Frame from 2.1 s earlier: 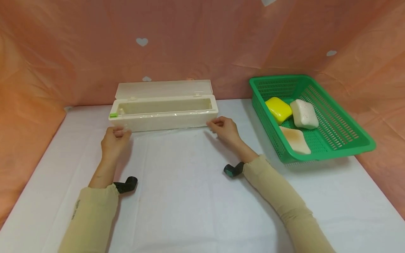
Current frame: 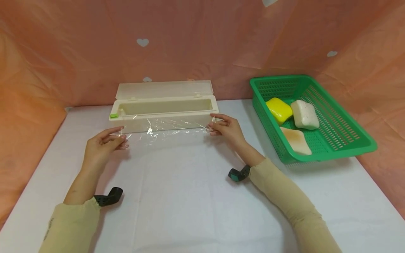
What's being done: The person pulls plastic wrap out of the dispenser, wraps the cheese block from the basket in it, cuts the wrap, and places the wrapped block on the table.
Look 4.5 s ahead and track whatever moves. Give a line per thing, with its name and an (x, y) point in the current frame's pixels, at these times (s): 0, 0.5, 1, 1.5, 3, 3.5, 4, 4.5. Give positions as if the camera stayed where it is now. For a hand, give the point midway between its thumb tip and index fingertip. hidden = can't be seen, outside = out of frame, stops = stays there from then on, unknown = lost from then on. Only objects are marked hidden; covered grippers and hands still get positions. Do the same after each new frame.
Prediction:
left hand: (122, 132) (117, 133) (112, 138) (109, 141) (96, 133) (90, 132) (83, 133) (75, 136)
right hand: (208, 119) (209, 119) (209, 120) (211, 123) (215, 113) (216, 109) (217, 110) (218, 112)

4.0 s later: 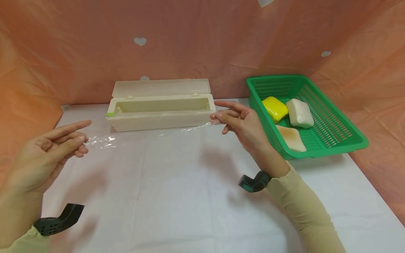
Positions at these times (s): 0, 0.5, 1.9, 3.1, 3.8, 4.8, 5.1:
clear plastic wrap sheet: (158, 124) (157, 125) (156, 133) (163, 151) stops
left hand: (81, 131) (73, 133) unknown
right hand: (214, 108) (215, 110) (219, 122) (210, 170) (210, 178) (215, 180) (224, 162)

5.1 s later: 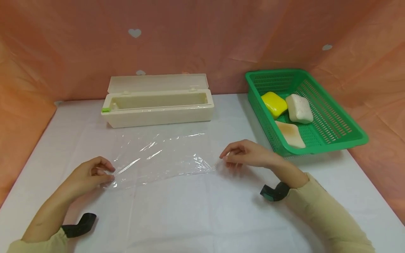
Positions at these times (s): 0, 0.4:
right hand: (222, 160) (257, 125)

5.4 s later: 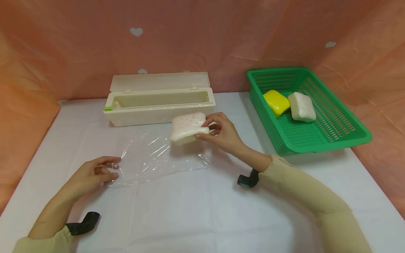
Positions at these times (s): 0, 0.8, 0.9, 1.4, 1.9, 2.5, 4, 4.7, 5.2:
speckled cream cheese block with a browned side: hidden (164, 143) (165, 144) (168, 149) stops

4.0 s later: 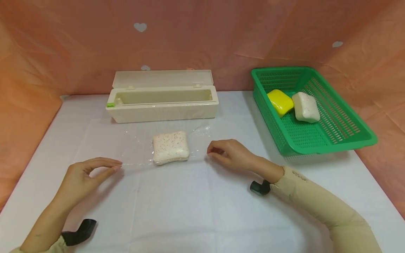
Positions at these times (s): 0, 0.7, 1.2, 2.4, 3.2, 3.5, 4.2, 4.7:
clear plastic wrap sheet: (165, 141) (165, 140) (165, 141) (165, 139) (165, 136) (165, 131) (165, 124) (166, 122)
speckled cream cheese block with a browned side: (171, 148) (171, 148) (171, 148) (171, 148) (170, 146) (169, 140) (168, 126) (168, 122)
left hand: (116, 168) (115, 164) (118, 161) (152, 160) (153, 153) (151, 142) (150, 119) (151, 116)
right hand: (207, 156) (208, 150) (205, 150) (181, 158) (177, 149) (177, 135) (178, 118) (181, 117)

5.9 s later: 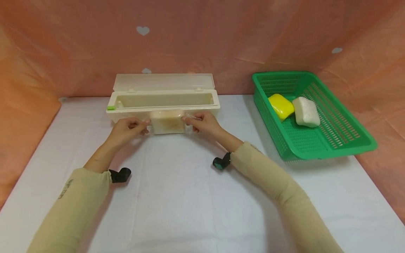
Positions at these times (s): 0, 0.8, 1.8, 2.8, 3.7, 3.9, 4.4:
clear plastic wrap sheet: (166, 122) (165, 122) (164, 123) (153, 122) stops
left hand: (146, 126) (131, 128) (124, 122) (106, 109) (114, 104) stops
right hand: (184, 123) (194, 117) (196, 115) (152, 105) (124, 101) (115, 101) (110, 106)

